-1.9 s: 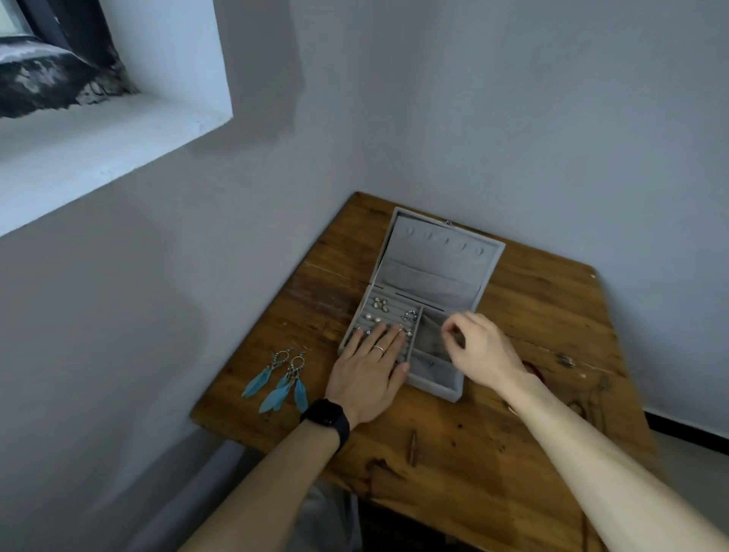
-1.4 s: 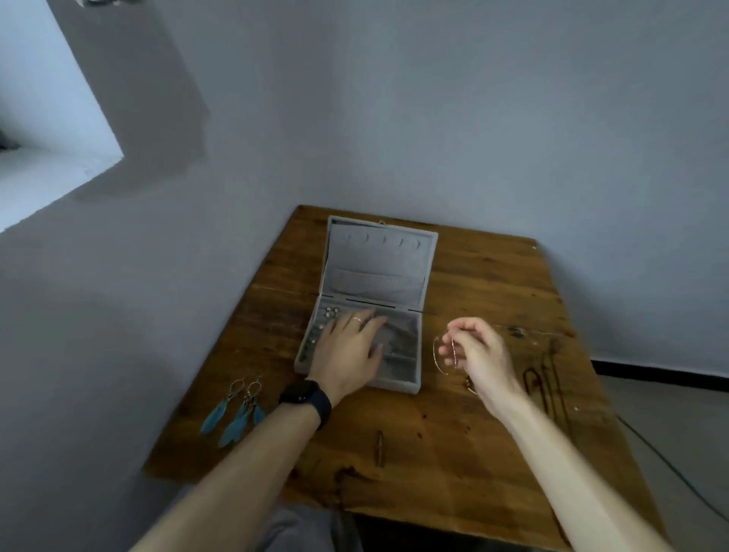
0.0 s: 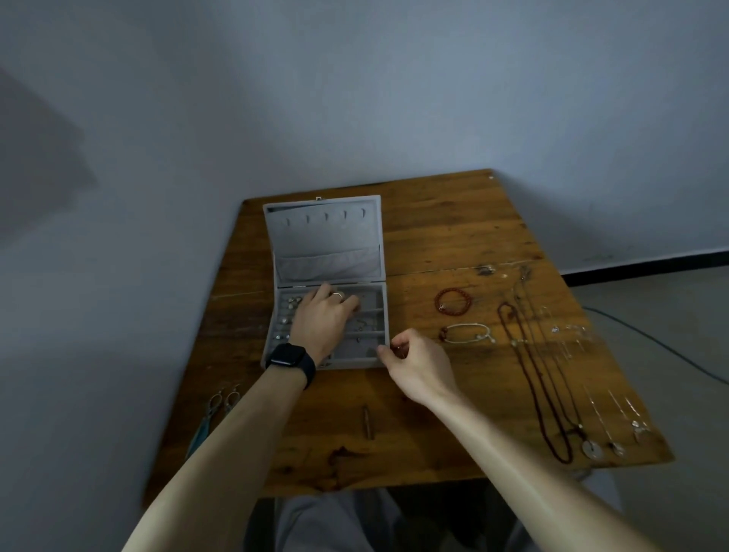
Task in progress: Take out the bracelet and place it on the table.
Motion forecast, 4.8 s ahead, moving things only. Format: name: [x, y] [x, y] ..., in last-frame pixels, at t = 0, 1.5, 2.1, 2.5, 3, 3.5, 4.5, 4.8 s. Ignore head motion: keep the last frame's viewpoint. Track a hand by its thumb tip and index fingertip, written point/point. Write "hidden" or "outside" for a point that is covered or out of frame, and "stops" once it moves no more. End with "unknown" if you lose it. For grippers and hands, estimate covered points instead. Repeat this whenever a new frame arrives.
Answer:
silver bangle bracelet: hidden hidden [465, 360] [469, 383] [471, 363] [482, 363] [470, 363] [471, 365]
left hand: [345, 314]/[349, 308] [349, 278]/[351, 288] [399, 340]/[419, 341] [460, 380]/[458, 382] [452, 353]/[447, 358] [445, 335]/[446, 335] [443, 345]/[448, 339] [458, 367]/[464, 356]
right hand: [379, 342]/[392, 337] [380, 343]/[393, 343] [460, 344]/[444, 336] [487, 363]/[477, 355] [495, 354]/[494, 342] [492, 350]/[494, 342] [492, 379]/[482, 367] [465, 382]/[447, 360]

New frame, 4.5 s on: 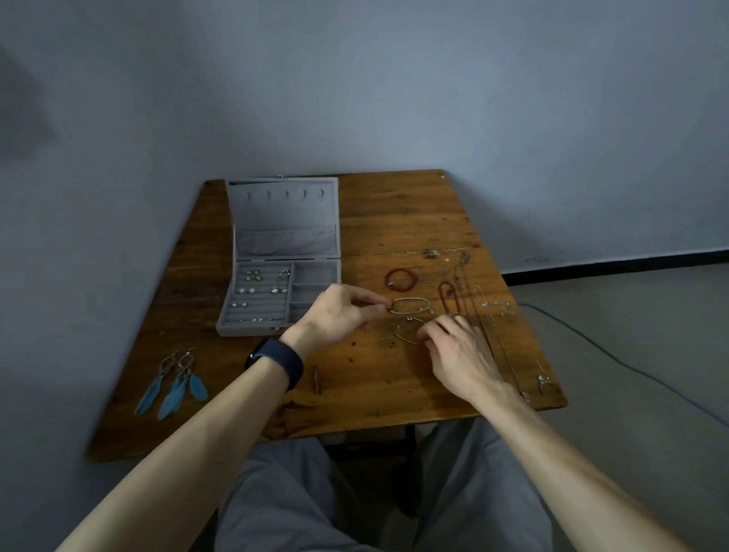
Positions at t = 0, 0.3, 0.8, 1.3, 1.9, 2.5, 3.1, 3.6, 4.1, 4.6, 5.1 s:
thin chain bracelet: hidden hidden [397, 350] [407, 342] [416, 360] [406, 359] [418, 383] [418, 358] [431, 367] [423, 360] [422, 361]
left hand: [385, 306]/[390, 302] [395, 321]/[402, 315] [386, 341]/[389, 338] [401, 345]/[406, 337] [415, 355]/[412, 353] [403, 358]/[408, 353] [410, 362]/[410, 365] [397, 344]/[396, 345] [410, 370]/[415, 361] [401, 352]/[399, 341] [409, 361]/[409, 349]
right hand: [429, 342]/[420, 333] [400, 332]/[387, 317] [412, 356]/[406, 353] [413, 332]/[410, 331] [417, 353]/[416, 353] [405, 353]/[406, 356] [419, 374]/[413, 383] [439, 372]/[431, 368] [450, 357]/[447, 355] [438, 355]/[440, 349] [447, 370]/[438, 355]

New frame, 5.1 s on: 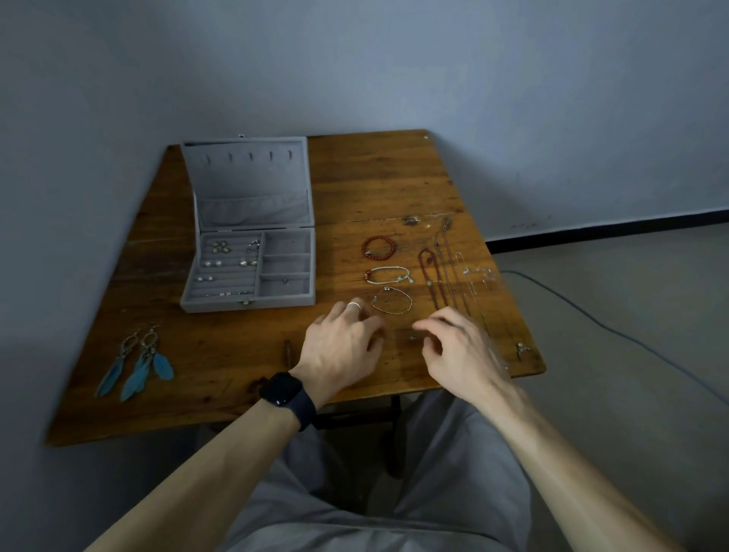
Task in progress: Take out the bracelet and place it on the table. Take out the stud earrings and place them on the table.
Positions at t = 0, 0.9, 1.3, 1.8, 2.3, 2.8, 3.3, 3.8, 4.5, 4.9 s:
silver heart drop earring: hidden hidden hidden hidden [258, 249] [258, 249] [263, 242] [267, 235] [340, 315] hidden
left hand: [384, 333]/[385, 320] [384, 332]/[382, 323] [339, 331]/[342, 308] [199, 295]/[184, 273] [198, 298]/[192, 290] [209, 238]/[216, 228] [231, 241]/[231, 237] [244, 235]/[239, 242] [247, 254]/[242, 258] [244, 334]/[247, 329]
right hand: [425, 340]/[416, 326] [422, 340]/[423, 332] [386, 352]/[381, 340] [294, 310]/[292, 289] [306, 297]/[300, 291] [250, 237]/[249, 232] [258, 241]/[260, 238] [269, 221]/[266, 224] [338, 304]/[327, 292] [291, 339]/[282, 333]

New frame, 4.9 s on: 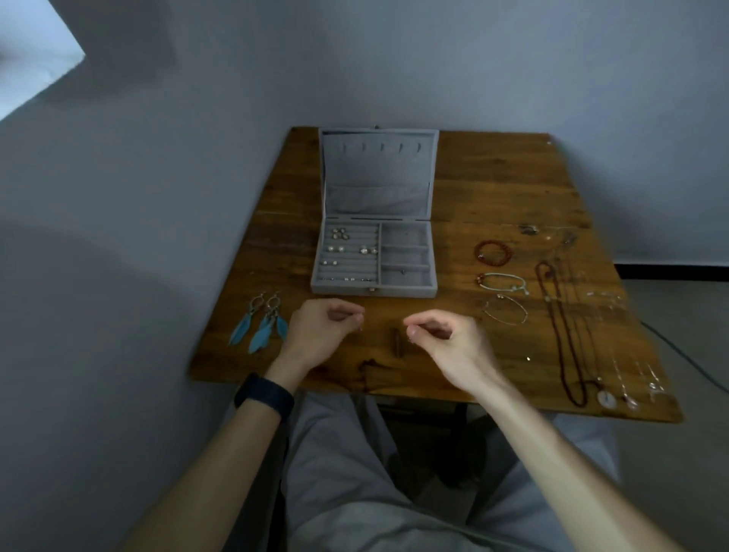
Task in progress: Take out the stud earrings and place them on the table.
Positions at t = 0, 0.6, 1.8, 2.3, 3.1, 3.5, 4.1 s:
left hand: [362, 315]/[366, 311] [322, 292]/[326, 291] [324, 308]/[326, 297] [330, 307]/[329, 297] [332, 301]/[331, 294] [333, 306]/[335, 299] [313, 251]/[316, 246]
right hand: [409, 328]/[402, 322] [341, 301]/[338, 299] [348, 311]/[350, 297] [334, 307]/[343, 302] [344, 303]/[349, 297] [343, 308]/[349, 301] [385, 273]/[383, 269]

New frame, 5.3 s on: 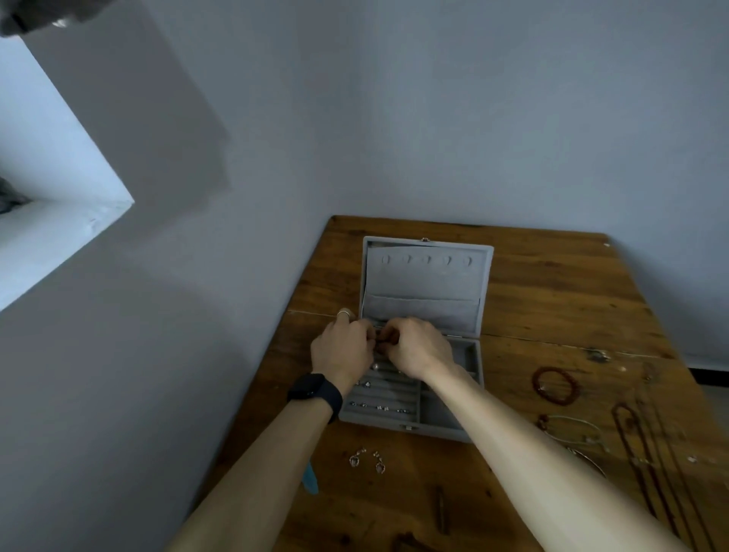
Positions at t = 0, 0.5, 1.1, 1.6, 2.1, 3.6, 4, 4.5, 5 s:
silver heart drop earring: [379, 463] [379, 463] [379, 463] [379, 463] [379, 463] [379, 463] [373, 465] [371, 473] [366, 476]
oval drop stud earring: hidden hidden [408, 435] [415, 498] [409, 476] stops
oval drop stud earring: hidden hidden [465, 466] [441, 505] [435, 480] hidden hidden hidden [429, 478]
left hand: [370, 336]/[371, 334] [367, 334]/[369, 334] [401, 435]/[412, 430] [423, 488]/[430, 486] [414, 463]/[419, 461] [358, 451]/[362, 438] [359, 459]/[362, 440] [362, 461]/[367, 439] [357, 369]/[359, 348]
right hand: [382, 344]/[380, 337] [403, 340]/[402, 335] [474, 463]/[477, 460] [443, 507]/[434, 489] [439, 474]/[430, 463] [429, 484]/[431, 458] [382, 483]/[379, 453] [379, 495]/[375, 470] [399, 387]/[400, 365]

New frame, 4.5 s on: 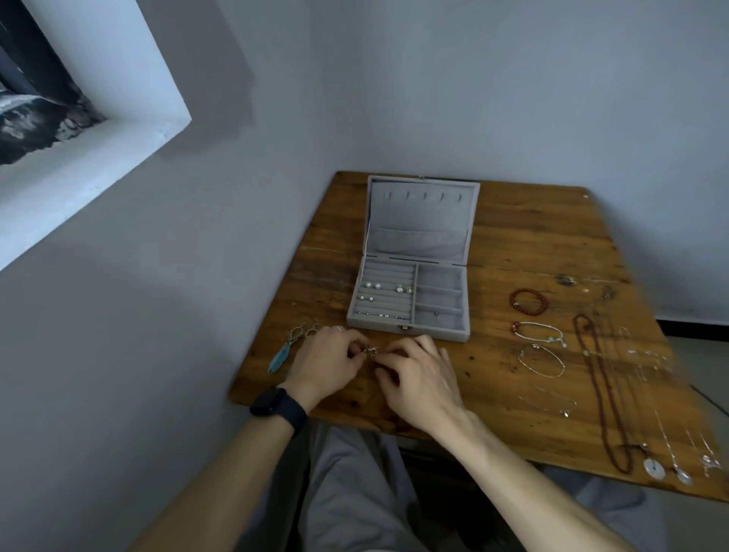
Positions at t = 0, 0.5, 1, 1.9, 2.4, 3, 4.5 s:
pearl stud earring: [369, 285] [369, 285] hidden hidden hidden [449, 361] [449, 363]
pearl stud earring: [377, 286] [377, 286] hidden hidden hidden [454, 363] [456, 364]
left hand: [366, 349]/[370, 336] [362, 283]/[364, 268] [366, 279]/[370, 272] [445, 358]/[443, 352] [449, 358]/[442, 354] [444, 358]/[448, 346] [400, 283]/[403, 279]
right hand: [380, 369]/[377, 356] [397, 294]/[398, 279] [375, 283]/[370, 273] [462, 368]/[458, 359] [460, 362]/[455, 348] [467, 373]/[463, 352] [406, 287]/[403, 280]

